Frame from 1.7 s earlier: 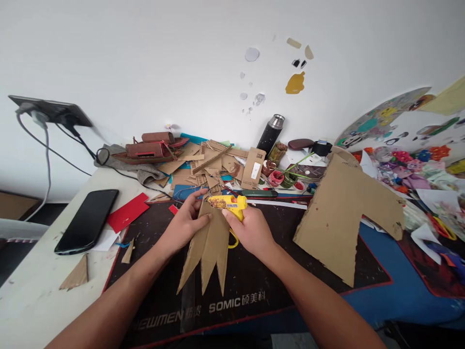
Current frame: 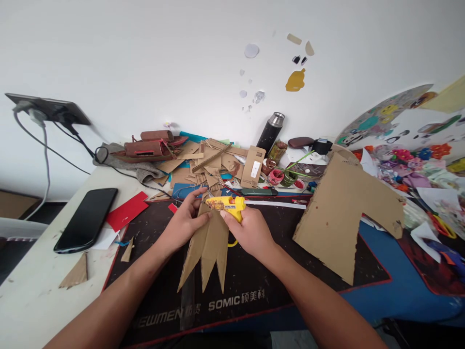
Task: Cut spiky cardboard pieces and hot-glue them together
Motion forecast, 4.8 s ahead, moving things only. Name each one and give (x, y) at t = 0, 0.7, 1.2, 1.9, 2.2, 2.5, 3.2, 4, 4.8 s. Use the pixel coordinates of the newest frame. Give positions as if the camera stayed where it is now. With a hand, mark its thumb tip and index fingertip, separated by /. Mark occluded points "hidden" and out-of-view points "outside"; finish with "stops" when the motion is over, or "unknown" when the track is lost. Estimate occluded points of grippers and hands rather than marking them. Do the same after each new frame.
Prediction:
yellow hot glue gun: (230, 205) (231, 203) (237, 203) (245, 186) (235, 189) (236, 193) (237, 194) (239, 193) (242, 193)
spiky cardboard piece: (208, 245) (207, 244) (206, 242) (208, 225) (210, 225) (213, 230) (215, 233) stops
left hand: (215, 212)/(208, 189) (215, 212)/(208, 189) (215, 209)/(205, 187) (207, 201)/(201, 198) (207, 199)/(203, 198) (195, 190)/(195, 196) (202, 195)/(199, 202) (195, 192)/(199, 196) (203, 203)/(205, 201)
right hand: (222, 211)/(227, 219) (222, 211)/(228, 220) (227, 209)/(234, 224) (241, 185)/(235, 201) (220, 196)/(218, 195) (220, 203)/(218, 202) (222, 203)/(219, 201) (224, 201)/(221, 201) (227, 199)/(224, 198)

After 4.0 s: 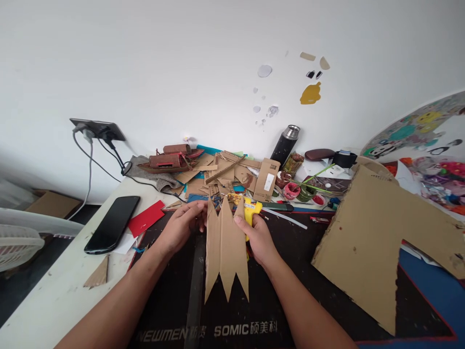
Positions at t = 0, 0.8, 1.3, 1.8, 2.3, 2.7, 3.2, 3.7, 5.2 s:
spiky cardboard piece: (226, 248) (227, 248) (227, 248) (229, 248) (232, 251) (235, 250) (238, 247) (235, 248) (231, 252)
left hand: (206, 204)/(210, 208) (213, 216)/(216, 214) (214, 216)/(217, 215) (213, 222)/(220, 204) (213, 226)/(220, 201) (213, 230)/(221, 200) (215, 212)/(212, 217) (215, 208)/(211, 223) (219, 212)/(215, 223)
right hand: (234, 215)/(233, 214) (237, 214)/(235, 211) (237, 214)/(233, 212) (237, 214)/(234, 212) (238, 215)/(235, 211) (240, 213)/(238, 211) (244, 210)/(240, 207) (239, 212)/(237, 212) (234, 217)/(232, 214)

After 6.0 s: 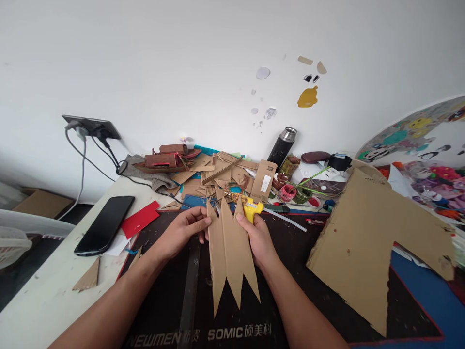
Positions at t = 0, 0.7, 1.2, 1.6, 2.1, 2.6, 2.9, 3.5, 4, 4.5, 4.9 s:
spiky cardboard piece: (230, 251) (230, 252) (234, 252) (235, 252) (236, 252) (236, 252) (235, 251) (190, 189) (209, 199) (207, 191) (205, 189)
left hand: (215, 219)/(210, 223) (211, 213)/(210, 222) (213, 217)/(212, 223) (213, 220)/(212, 222) (214, 223)/(213, 221) (217, 219)/(213, 229) (212, 222)/(224, 233) (186, 199)/(186, 203) (199, 209)/(202, 203) (192, 204)/(195, 198) (185, 202)/(191, 195)

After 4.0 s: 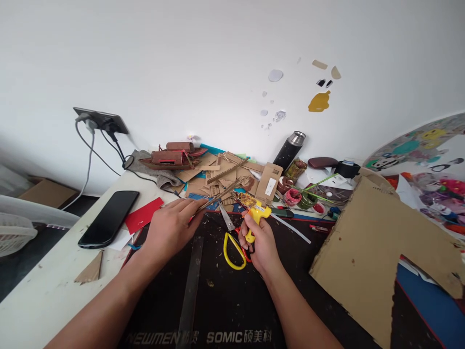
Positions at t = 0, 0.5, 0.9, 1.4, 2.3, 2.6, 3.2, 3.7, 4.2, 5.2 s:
spiky cardboard piece: (214, 200) (213, 191) (210, 189) (213, 192) (215, 194) stops
left hand: (205, 209)/(207, 203) (198, 204)/(200, 197) (191, 201)/(196, 194) (193, 204)/(200, 196) (195, 207)/(202, 199) stops
right hand: (246, 213)/(244, 217) (248, 213)/(244, 217) (247, 216)/(239, 219) (244, 218)/(239, 233) (243, 218)/(244, 245) (242, 218)/(244, 245) (244, 219)/(244, 245) (244, 219)/(244, 245) (246, 218)/(246, 244) (249, 216)/(249, 243)

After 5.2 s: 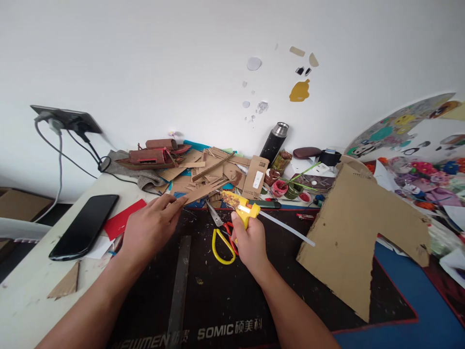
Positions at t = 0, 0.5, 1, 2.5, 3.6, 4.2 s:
right hand: (233, 211)/(234, 238) (234, 211)/(235, 238) (235, 210)/(237, 237) (229, 211)/(230, 228) (229, 213)/(233, 237) (231, 211)/(234, 235)

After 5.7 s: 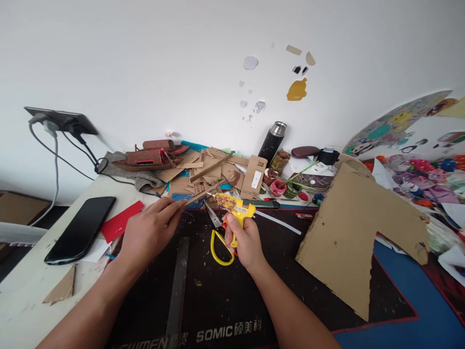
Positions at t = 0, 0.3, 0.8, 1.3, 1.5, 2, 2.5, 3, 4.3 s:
yellow hot glue gun: (238, 208) (239, 209) (241, 207) (243, 206) (243, 206) (245, 204) (245, 204) (247, 204) (252, 202)
right hand: (228, 212)/(222, 225) (229, 212)/(222, 222) (231, 210)/(224, 220) (234, 209)/(226, 217) (235, 209)/(227, 216) (237, 208)/(229, 215) (237, 208)/(230, 215) (239, 207)/(231, 214) (245, 204)/(235, 211)

